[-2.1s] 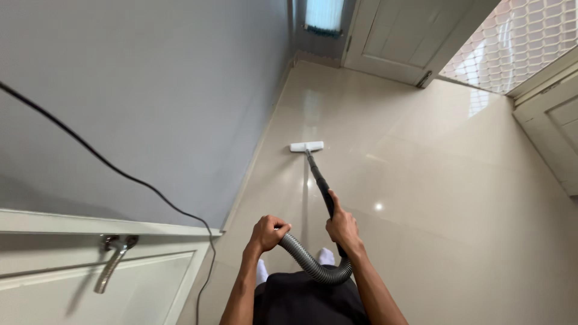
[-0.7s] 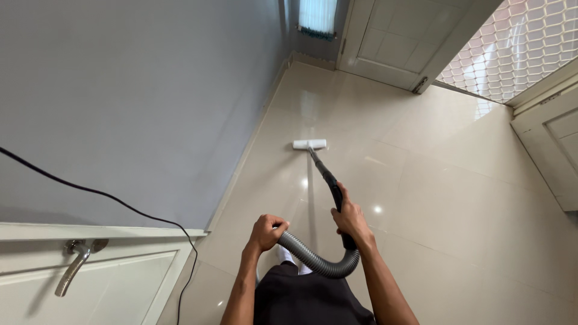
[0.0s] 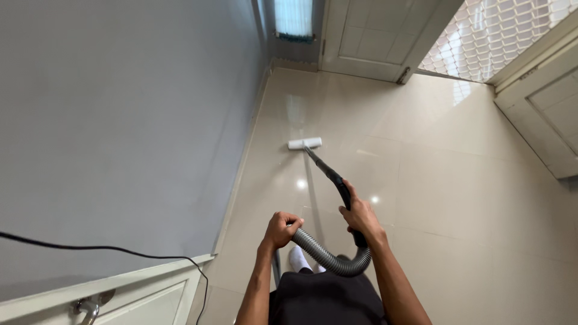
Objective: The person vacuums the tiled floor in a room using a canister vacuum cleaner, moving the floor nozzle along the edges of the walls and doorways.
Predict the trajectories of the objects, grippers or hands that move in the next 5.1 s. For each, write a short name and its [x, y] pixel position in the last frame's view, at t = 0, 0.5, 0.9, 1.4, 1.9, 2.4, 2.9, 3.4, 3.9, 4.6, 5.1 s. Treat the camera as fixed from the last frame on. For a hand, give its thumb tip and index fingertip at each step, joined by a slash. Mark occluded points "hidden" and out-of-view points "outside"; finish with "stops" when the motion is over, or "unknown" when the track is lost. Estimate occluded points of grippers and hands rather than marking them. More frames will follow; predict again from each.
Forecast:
vacuum cleaner wand with hose and white nozzle: [337, 180] [348, 173] [358, 163] [361, 160] [379, 162] [391, 165] [407, 175] [408, 184] [424, 186] [420, 173] [383, 171]
left hand: [301, 221]/[296, 229] [310, 211]/[303, 222] [327, 209]/[322, 220] [339, 216]/[338, 223] [350, 219]/[349, 225] [360, 226]/[358, 232] [370, 226]/[367, 232] [374, 230]/[371, 237] [379, 227]/[376, 236] [370, 227]/[366, 234] [357, 230]/[356, 238]
right hand: [341, 210]/[348, 178] [351, 206]/[359, 171] [369, 194]/[365, 164] [378, 192]/[367, 161] [393, 197]/[386, 166] [398, 200]/[397, 170] [416, 212]/[415, 180] [421, 225]/[419, 191] [434, 226]/[435, 192] [427, 211]/[425, 176] [405, 211]/[392, 177]

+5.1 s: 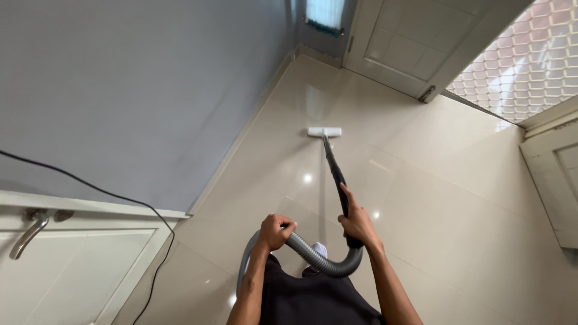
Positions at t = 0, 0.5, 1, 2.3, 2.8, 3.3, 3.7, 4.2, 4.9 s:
vacuum cleaner wand with hose and white nozzle: [338, 176] [317, 172] [316, 164] [272, 143] [263, 129] [262, 113] [268, 106] [263, 112] [262, 123]
left hand: [294, 224]/[291, 232] [285, 225]/[285, 230] [269, 219]/[267, 229] [197, 183]/[198, 193] [196, 177]/[198, 186] [203, 170]/[204, 178] [207, 167]/[209, 174] [188, 169]/[191, 180] [183, 177]/[188, 189]
right hand: [345, 221]/[344, 184] [333, 215]/[327, 179] [321, 202]/[326, 168] [267, 174]/[288, 150] [261, 164]/[276, 135] [260, 146]/[274, 117] [264, 137]/[282, 112] [256, 143]/[279, 119] [253, 151]/[277, 128]

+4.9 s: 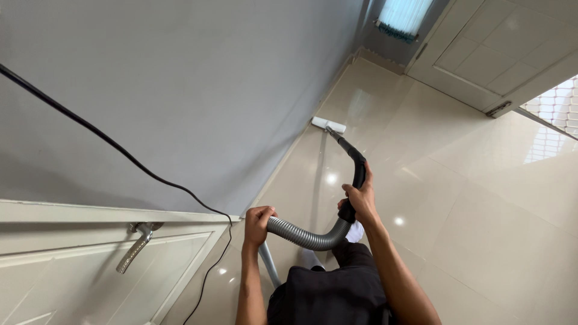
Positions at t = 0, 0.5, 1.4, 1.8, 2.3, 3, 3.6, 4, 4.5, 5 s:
vacuum cleaner wand with hose and white nozzle: [359, 159] [343, 167] [361, 166] [364, 155] [356, 129] [361, 127] [373, 143] [358, 157] [349, 157] [347, 153]
left hand: [272, 209]/[275, 220] [261, 211]/[265, 225] [275, 206]/[277, 217] [291, 201]/[289, 212] [304, 189]/[300, 199] [316, 185]/[312, 197] [303, 194]/[301, 205] [296, 205]/[295, 215] [290, 207]/[288, 218] [290, 208]/[289, 218]
right hand: [346, 188]/[370, 163] [332, 199]/[354, 171] [348, 192]/[374, 173] [352, 180]/[376, 161] [353, 161]/[365, 136] [362, 164]/[369, 133] [364, 175]/[383, 149] [354, 192]/[369, 161] [346, 194]/[358, 160] [345, 189]/[356, 156]

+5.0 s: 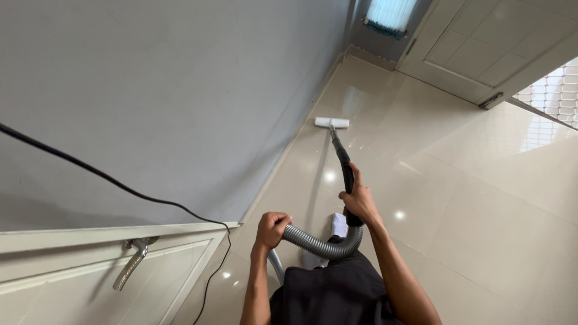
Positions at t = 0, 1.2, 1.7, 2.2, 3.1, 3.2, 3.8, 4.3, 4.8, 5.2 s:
vacuum cleaner wand with hose and white nozzle: [344, 160] [342, 162] [342, 165] [336, 164] [350, 183] [357, 186] [427, 260] [428, 259] [427, 249] [422, 227]
left hand: [290, 218]/[289, 228] [292, 219]/[291, 228] [288, 218]/[288, 227] [288, 220]/[287, 229] [293, 229]/[289, 237] [294, 229]/[292, 236] [349, 268]/[341, 276] [358, 282]/[353, 285] [355, 279]/[350, 283] [348, 253]/[342, 261]
right hand: [344, 196]/[354, 162] [343, 199]/[352, 165] [343, 203]/[352, 170] [341, 201]/[345, 166] [348, 218]/[362, 187] [350, 217]/[368, 189] [423, 300]/[444, 271] [422, 294]/[442, 264] [420, 283]/[439, 253] [413, 261]/[434, 232]

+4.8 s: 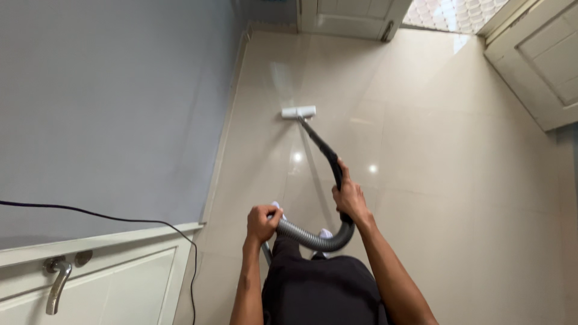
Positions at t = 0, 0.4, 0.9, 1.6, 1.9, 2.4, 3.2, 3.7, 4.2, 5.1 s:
vacuum cleaner wand with hose and white nozzle: [331, 157] [318, 139] [300, 111] [297, 67] [303, 47] [308, 29] [313, 24] [293, 39] [250, 37] [211, 35]
left hand: [281, 210]/[281, 216] [264, 190]/[264, 200] [240, 156]/[240, 167] [239, 117]/[236, 129] [243, 95]/[244, 108] [251, 82]/[250, 96] [256, 80]/[253, 93] [233, 87]/[232, 99] [187, 92]/[191, 105] [157, 92]/[160, 106]
right hand: [337, 188]/[344, 156] [324, 173]/[331, 140] [303, 146]/[314, 114] [297, 99]/[310, 69] [307, 82]/[316, 51] [314, 66]/[320, 35] [310, 58]/[325, 29] [291, 74]/[306, 45] [249, 74]/[262, 42] [218, 75]/[225, 41]

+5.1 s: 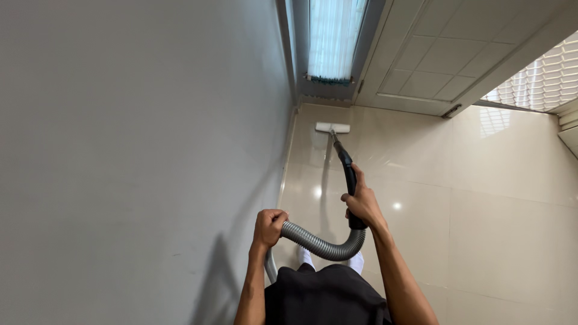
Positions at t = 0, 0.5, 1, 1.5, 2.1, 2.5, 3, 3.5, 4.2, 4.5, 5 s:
vacuum cleaner wand with hose and white nozzle: [347, 162] [343, 157] [334, 153] [334, 152] [328, 150] [328, 156] [337, 170] [344, 165] [343, 180] [342, 177] [368, 177]
left hand: [287, 213]/[286, 226] [281, 217]/[281, 230] [282, 220]/[283, 231] [280, 220]/[281, 230] [283, 222]/[282, 233] [289, 227]/[288, 239] [301, 227]/[297, 239] [312, 235]/[308, 245] [312, 252]/[313, 262] [321, 254]/[323, 263] [320, 262]/[320, 268]
right hand: [347, 199]/[356, 165] [341, 194]/[354, 161] [332, 181]/[340, 148] [335, 180]/[344, 148] [330, 175]/[338, 146] [330, 182]/[338, 152] [341, 201]/[345, 167] [346, 196]/[352, 163] [353, 215]/[351, 180] [351, 205]/[349, 172] [363, 200]/[377, 171]

